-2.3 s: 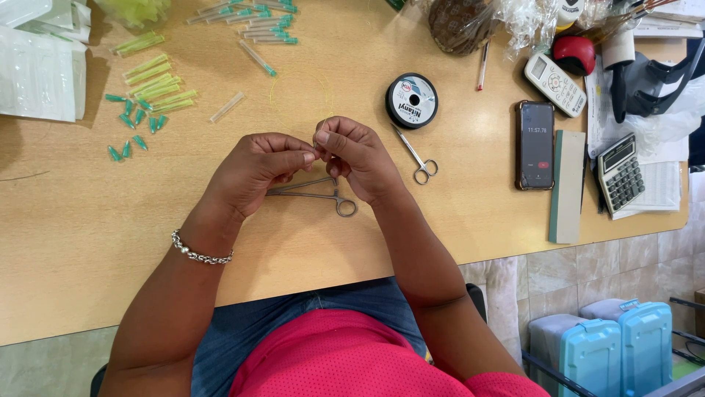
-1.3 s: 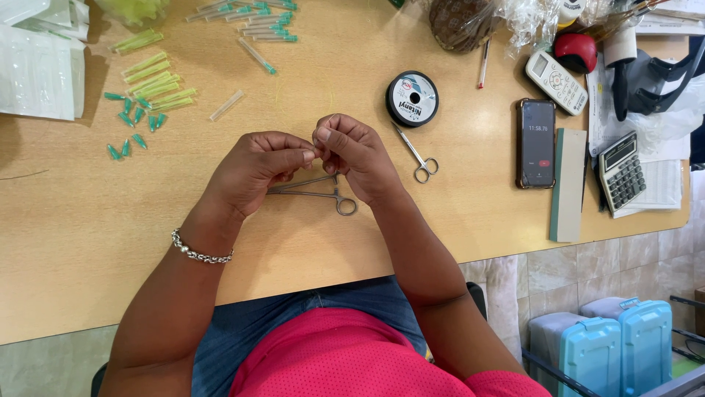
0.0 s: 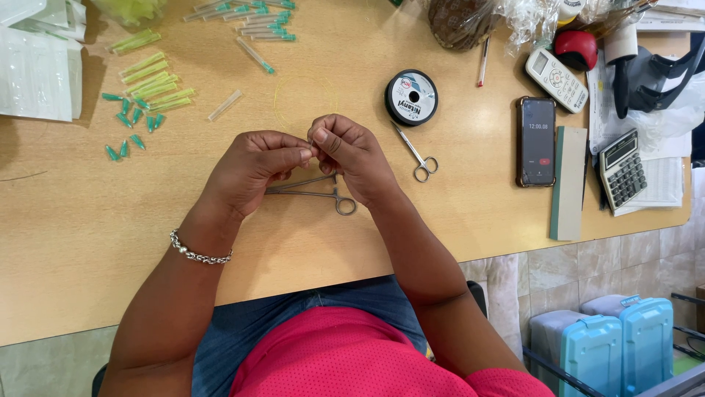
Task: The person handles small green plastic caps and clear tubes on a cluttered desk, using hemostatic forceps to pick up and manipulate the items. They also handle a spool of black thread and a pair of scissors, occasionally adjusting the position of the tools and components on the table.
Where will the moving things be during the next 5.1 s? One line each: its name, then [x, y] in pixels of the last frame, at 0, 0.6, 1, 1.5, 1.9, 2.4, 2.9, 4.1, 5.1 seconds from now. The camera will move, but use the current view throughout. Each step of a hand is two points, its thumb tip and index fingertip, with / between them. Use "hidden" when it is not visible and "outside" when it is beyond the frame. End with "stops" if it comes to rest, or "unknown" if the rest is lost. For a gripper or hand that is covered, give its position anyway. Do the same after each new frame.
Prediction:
steel hemostatic forceps: [306, 189] [306, 189] [306, 189] [306, 189] [306, 189] [306, 189] [299, 194] [295, 135] [292, 133]
thin yellow thread with needle: [301, 109] [300, 110] [301, 110] [299, 110] [299, 111] [297, 111] [258, 93] [281, 113] [277, 109]
left hand: [309, 156]/[313, 148] [310, 158]/[313, 151] [311, 158]/[314, 152] [308, 154]/[311, 149] [310, 154]/[313, 151] [306, 153]/[309, 147] [266, 111]/[271, 110] [275, 115]/[281, 117] [269, 116]/[278, 115]
right hand: [317, 130]/[316, 140] [317, 131]/[318, 140] [317, 131]/[318, 140] [317, 128]/[318, 138] [317, 128]/[317, 139] [318, 128]/[319, 138] [354, 219]/[342, 186] [354, 197]/[297, 201] [350, 193]/[306, 201]

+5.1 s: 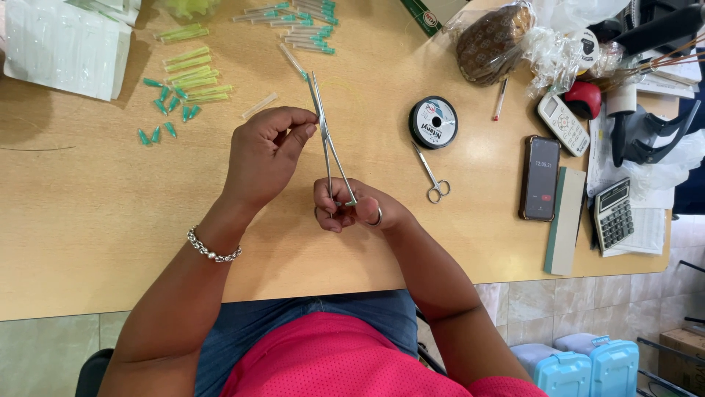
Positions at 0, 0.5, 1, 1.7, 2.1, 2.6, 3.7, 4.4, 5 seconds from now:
steel hemostatic forceps: [328, 143] [326, 140] [329, 140] [314, 165] [330, 149] [333, 146] [330, 146] [337, 163] [336, 164]
thin yellow thread with needle: [317, 118] [316, 115] [318, 114] [276, 78] [311, 110] [323, 120] [314, 111] [320, 101] [320, 102]
left hand: [309, 124]/[318, 124] [304, 119]/[314, 119] [312, 121]/[314, 119] [275, 98]/[283, 93] [308, 118]/[313, 116] [318, 128]/[322, 129] [313, 125]/[316, 125] [304, 125]/[307, 128] [303, 132]/[306, 132]
right hand: [381, 208]/[329, 209] [368, 201]/[337, 215] [356, 202]/[341, 213] [353, 232]/[315, 228] [378, 209]/[320, 214] [397, 198]/[333, 213] [386, 192]/[347, 216] [356, 226]/[361, 216] [353, 226]/[364, 214]

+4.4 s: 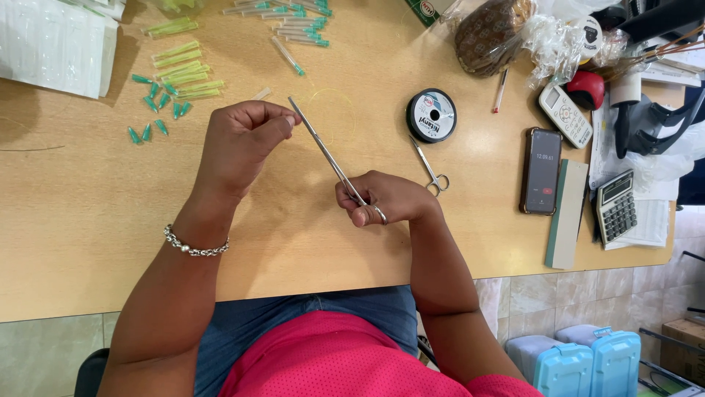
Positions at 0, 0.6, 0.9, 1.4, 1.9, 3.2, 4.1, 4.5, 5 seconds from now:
steel hemostatic forceps: [332, 159] [331, 159] [329, 156] [325, 155] [324, 157] [323, 208] stops
thin yellow thread with needle: [313, 95] [313, 96] [304, 97] [287, 92] [286, 91] [292, 96] [328, 137] [328, 141] [324, 146]
left hand: [297, 121]/[299, 123] [295, 127]/[298, 127] [293, 127]/[297, 126] [286, 125]/[290, 122] [284, 128]/[286, 127] [284, 113]/[286, 104] [314, 148]/[319, 147] [317, 150]/[324, 147] [319, 158]/[321, 152]
right hand: [352, 223]/[357, 212] [349, 223]/[360, 211] [346, 221]/[359, 210] [338, 221]/[354, 210] [335, 223]/[355, 210] [370, 237]/[365, 199] [340, 128]/[337, 135] [336, 136]/[334, 142] [331, 137]/[329, 142]

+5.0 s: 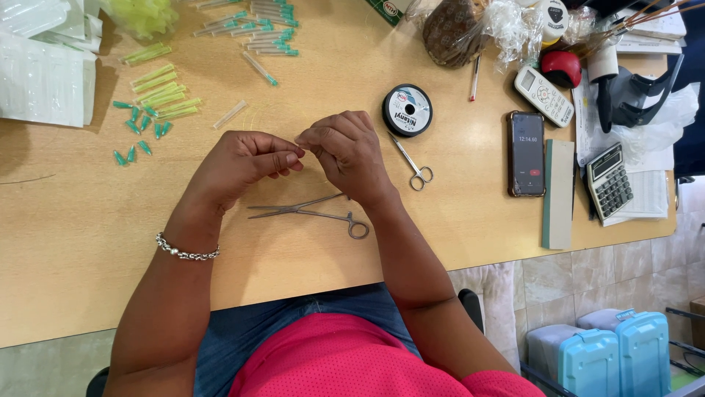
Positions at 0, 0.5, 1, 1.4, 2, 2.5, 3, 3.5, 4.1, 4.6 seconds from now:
thin yellow thread with needle: [300, 148] [281, 136] [311, 145] [289, 137] [287, 134] [272, 118] [310, 152] [302, 139] [285, 125] [303, 133]
left hand: [297, 160]/[300, 155] [269, 127]/[274, 114] [302, 168]/[312, 155] [285, 141]/[288, 121] [282, 131]/[282, 111] [274, 130]/[276, 107] [304, 173]/[313, 154] [293, 156]/[302, 140] [286, 141]/[286, 116] [294, 142]/[298, 139]
right hand: [304, 138]/[302, 143] [291, 149]/[290, 147] [314, 129]/[309, 129] [299, 146]/[295, 148] [298, 147]/[295, 149] [297, 147]/[293, 149] [320, 124]/[315, 127] [314, 137]/[309, 137] [298, 146]/[298, 146] [309, 142]/[308, 142]

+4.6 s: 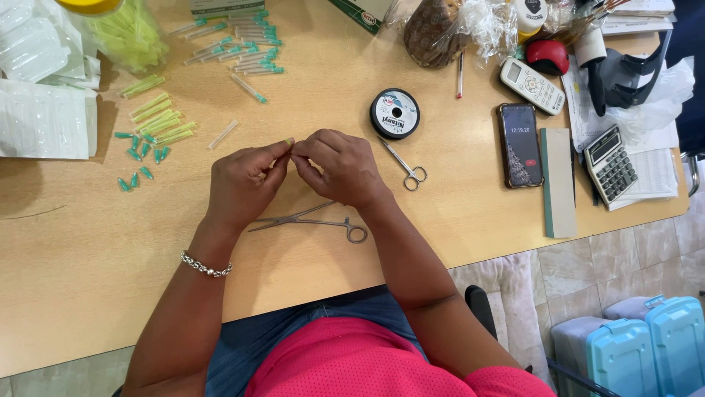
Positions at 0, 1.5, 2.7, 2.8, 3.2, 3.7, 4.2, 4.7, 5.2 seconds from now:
thin yellow thread with needle: [291, 144] [294, 167] hidden hidden [290, 168] [284, 162] [275, 164] [275, 161] [278, 147]
left hand: [283, 154]/[287, 151] [287, 176]/[282, 152] [286, 157]/[282, 157] [286, 161]/[285, 164] [285, 164]/[284, 168] [280, 160]/[280, 160] [274, 169]/[272, 167] [249, 143]/[243, 136] [254, 140]/[260, 134]
right hand: [296, 152]/[296, 153] [296, 159]/[297, 158] [278, 185]/[273, 138] [280, 174]/[267, 144] [280, 179]/[266, 144] [282, 167]/[273, 150] [283, 163]/[278, 158] [284, 158]/[282, 158] [293, 147]/[289, 147]

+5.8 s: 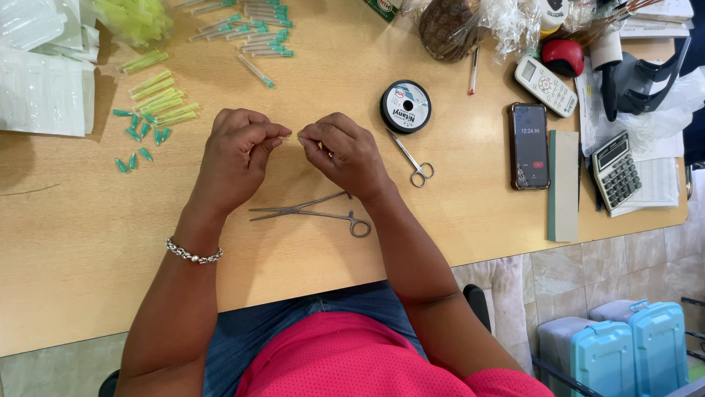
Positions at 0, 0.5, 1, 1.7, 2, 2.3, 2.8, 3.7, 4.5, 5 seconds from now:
left hand: [277, 135]/[285, 132] [281, 137]/[287, 134] [281, 134]/[287, 131] [285, 138]/[290, 139] [282, 137]/[293, 136] [281, 139]/[296, 132] [290, 156]/[290, 159] [286, 151]/[296, 129] [289, 149]/[292, 136] [288, 150]/[291, 135]
right hand: [305, 132]/[304, 136] [303, 134]/[302, 138] [300, 136]/[295, 135] [295, 143]/[299, 124] [293, 157]/[303, 111] [303, 135]/[302, 128] [295, 156]/[292, 133] [296, 151]/[297, 144] [298, 136]/[300, 130] [296, 136]/[296, 130]

